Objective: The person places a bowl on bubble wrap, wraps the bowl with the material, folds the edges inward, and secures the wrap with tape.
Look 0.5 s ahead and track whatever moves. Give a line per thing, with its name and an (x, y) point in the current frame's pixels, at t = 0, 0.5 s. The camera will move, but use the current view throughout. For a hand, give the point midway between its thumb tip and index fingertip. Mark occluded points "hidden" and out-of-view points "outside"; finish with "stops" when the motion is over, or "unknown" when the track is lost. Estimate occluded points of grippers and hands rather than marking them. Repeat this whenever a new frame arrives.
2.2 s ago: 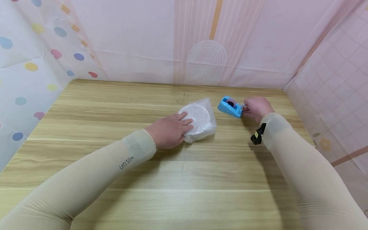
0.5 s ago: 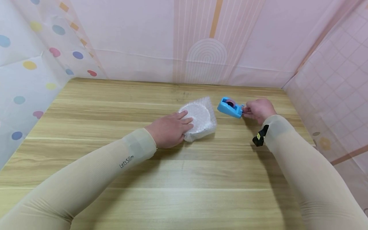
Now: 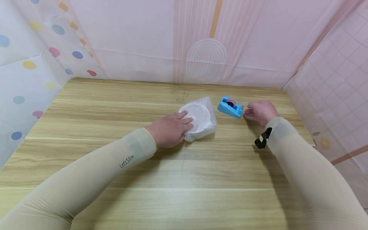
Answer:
right hand: (239, 107) (243, 113)

